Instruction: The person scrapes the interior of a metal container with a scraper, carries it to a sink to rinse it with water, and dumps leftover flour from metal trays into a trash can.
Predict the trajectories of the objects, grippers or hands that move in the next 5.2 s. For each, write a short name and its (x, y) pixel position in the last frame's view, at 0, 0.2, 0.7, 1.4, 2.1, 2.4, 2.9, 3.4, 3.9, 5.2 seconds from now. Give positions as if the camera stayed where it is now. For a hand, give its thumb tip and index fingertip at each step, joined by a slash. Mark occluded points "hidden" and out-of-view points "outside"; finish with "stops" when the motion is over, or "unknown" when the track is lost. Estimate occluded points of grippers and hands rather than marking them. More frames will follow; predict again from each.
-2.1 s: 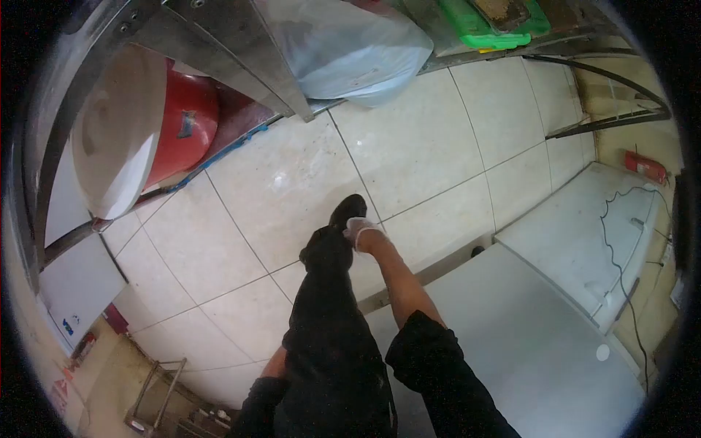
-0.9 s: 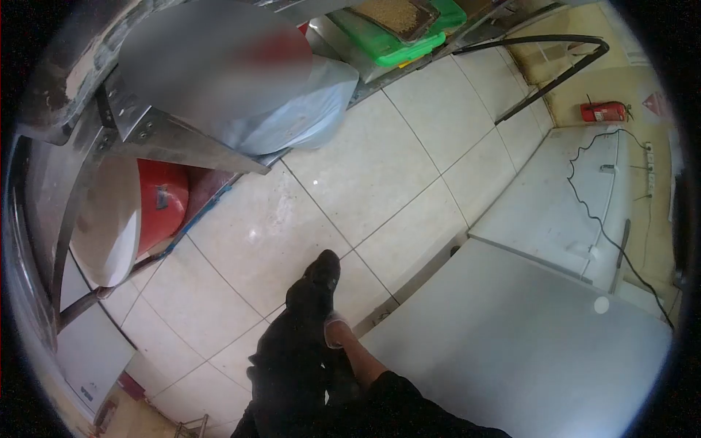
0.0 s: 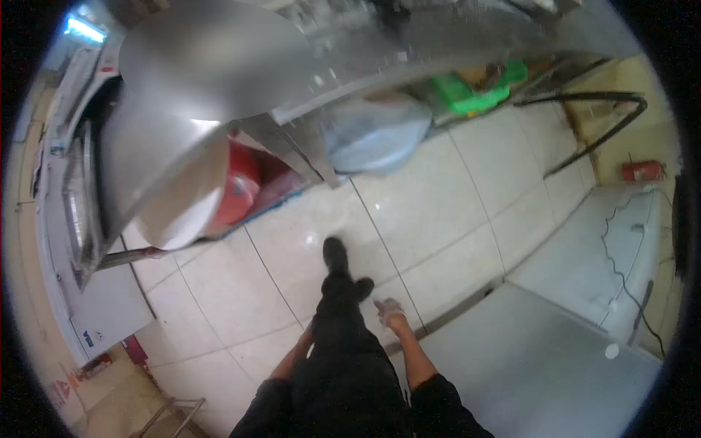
large deep steel container: (329, 49) (329, 49) (329, 49) (329, 49) (328, 28) (346, 35) (369, 22) (379, 14) (386, 5) outside
black-handled metal scraper: (388, 13) (388, 13) (388, 13) (388, 13) outside outside outside outside outside outside
right hand: (378, 302)/(378, 300) (394, 323)/(406, 308) (322, 356)/(353, 318) (409, 65)/(436, 39) outside outside outside outside outside outside

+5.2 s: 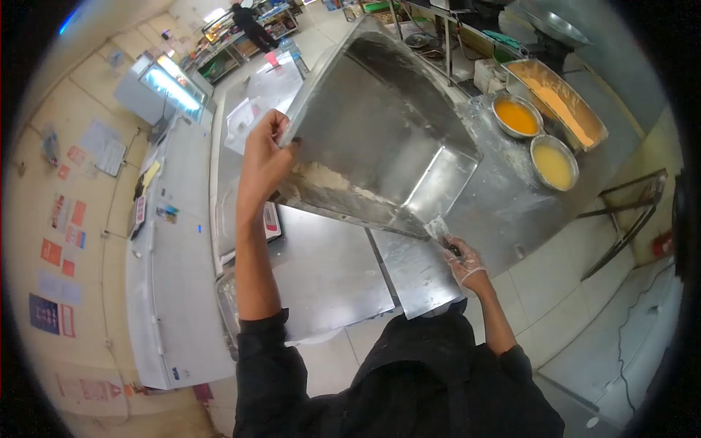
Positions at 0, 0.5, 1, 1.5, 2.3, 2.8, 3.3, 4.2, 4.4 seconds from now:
large deep steel container: (378, 137) (390, 146) (387, 166) (409, 187) (417, 205) (407, 206) (407, 212) (410, 209) (419, 208)
black-handled metal scraper: (445, 239) (454, 242) (429, 252) (368, 248) (402, 252) (373, 252) (343, 256) (325, 236) (327, 248)
left hand: (293, 141)/(286, 136) (294, 146)/(286, 139) (287, 195)/(280, 191) (324, 239)/(317, 245) (344, 249)/(344, 248) (337, 256)/(347, 254) (351, 291)/(359, 284) (370, 287)/(373, 282) (395, 291)/(399, 286)
right hand: (448, 252)/(449, 237) (456, 256)/(458, 244) (442, 260)/(438, 253) (380, 252)/(378, 249) (413, 260)/(404, 252) (386, 261)/(382, 250) (364, 280)/(364, 277) (345, 252)/(346, 250) (346, 251)/(347, 250)

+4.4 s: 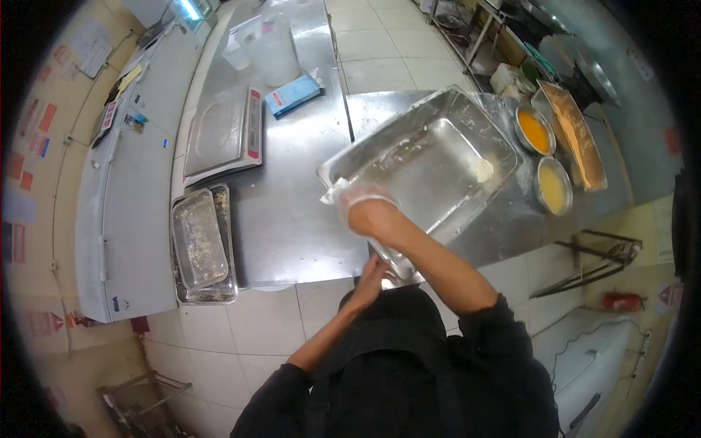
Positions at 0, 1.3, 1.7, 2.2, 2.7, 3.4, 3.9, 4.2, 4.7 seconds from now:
large deep steel container: (424, 178) (472, 202) (469, 197) (475, 208) (481, 207) (482, 221) (485, 226) (491, 215) (489, 218)
black-handled metal scraper: (336, 195) (440, 197) (430, 218) (437, 200) (474, 246) (448, 217) (440, 191) (447, 184) (457, 173)
left hand: (388, 260)/(392, 255) (446, 253)/(442, 248) (452, 255)/(447, 254) (437, 277)/(444, 271) (414, 146)/(409, 138) (392, 189)/(395, 183) (404, 183)/(403, 177) (409, 202)/(408, 188) (404, 213)/(407, 196)
right hand: (352, 204)/(350, 201) (442, 213)/(442, 212) (443, 221)/(434, 214) (455, 212)/(456, 207) (474, 255)/(473, 250) (439, 229)/(432, 223) (422, 202)/(419, 203) (430, 196)/(428, 197) (436, 182)/(428, 180)

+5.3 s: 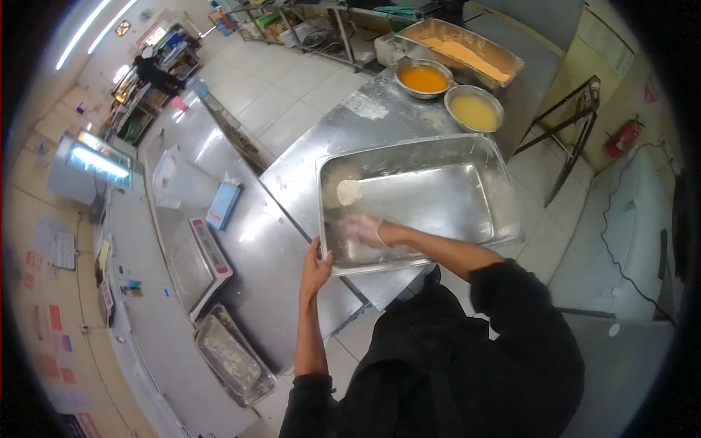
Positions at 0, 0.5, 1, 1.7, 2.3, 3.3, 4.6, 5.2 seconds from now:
large deep steel container: (416, 203) (406, 219) (334, 217) (342, 221) (339, 331) outside (179, 416) outside
black-handled metal scraper: (342, 224) (356, 218) (472, 183) (527, 227) (435, 213) (380, 198) stops
left hand: (333, 254)/(325, 237) (308, 261)/(297, 250) (257, 301)/(244, 288) (252, 318)/(217, 300) (335, 427)/(314, 430) outside outside outside
right hand: (347, 235)/(344, 231) (373, 231)/(366, 220) (487, 206)/(478, 193) (534, 243)/(528, 233) (450, 229)/(445, 209) (295, 410)/(285, 398) (214, 417)/(208, 415) (234, 428)/(233, 425)

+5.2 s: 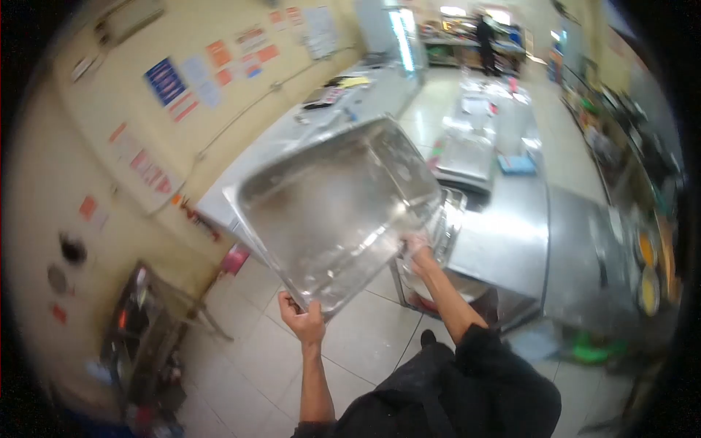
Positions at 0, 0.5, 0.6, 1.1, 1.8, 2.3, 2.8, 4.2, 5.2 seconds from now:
large deep steel container: (332, 211) (291, 316) (297, 334) (271, 383) (188, 414) (135, 405) (118, 371) (132, 333) (133, 335)
left hand: (312, 299)/(301, 295) (295, 372)/(285, 372) (298, 386)/(287, 387) (255, 418)/(251, 420) (163, 421)/(160, 425) (122, 411)/(120, 414) (100, 378)/(101, 380) (118, 350)/(119, 350) (126, 332)/(127, 329)
right hand: (402, 236)/(401, 235) (335, 287)/(339, 288) (332, 302)/(336, 302) (280, 352)/(280, 352) (188, 385)/(190, 387) (132, 379)/(132, 379) (117, 345)/(118, 345) (125, 323)/(128, 323) (137, 343)/(137, 337)

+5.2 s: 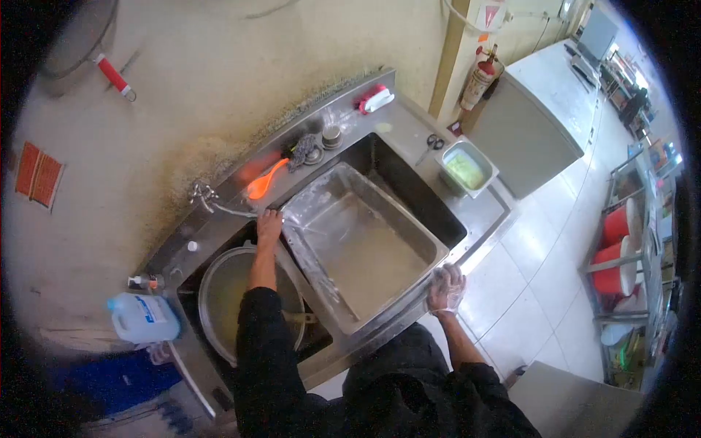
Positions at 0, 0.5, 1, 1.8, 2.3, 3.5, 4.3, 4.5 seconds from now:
left hand: (277, 221)/(278, 212) (269, 196)/(275, 181) (275, 198)/(273, 192) (272, 204)/(271, 200) (272, 220)/(278, 208) (274, 190)/(273, 179) (257, 203)/(257, 189) (257, 200)/(257, 187)

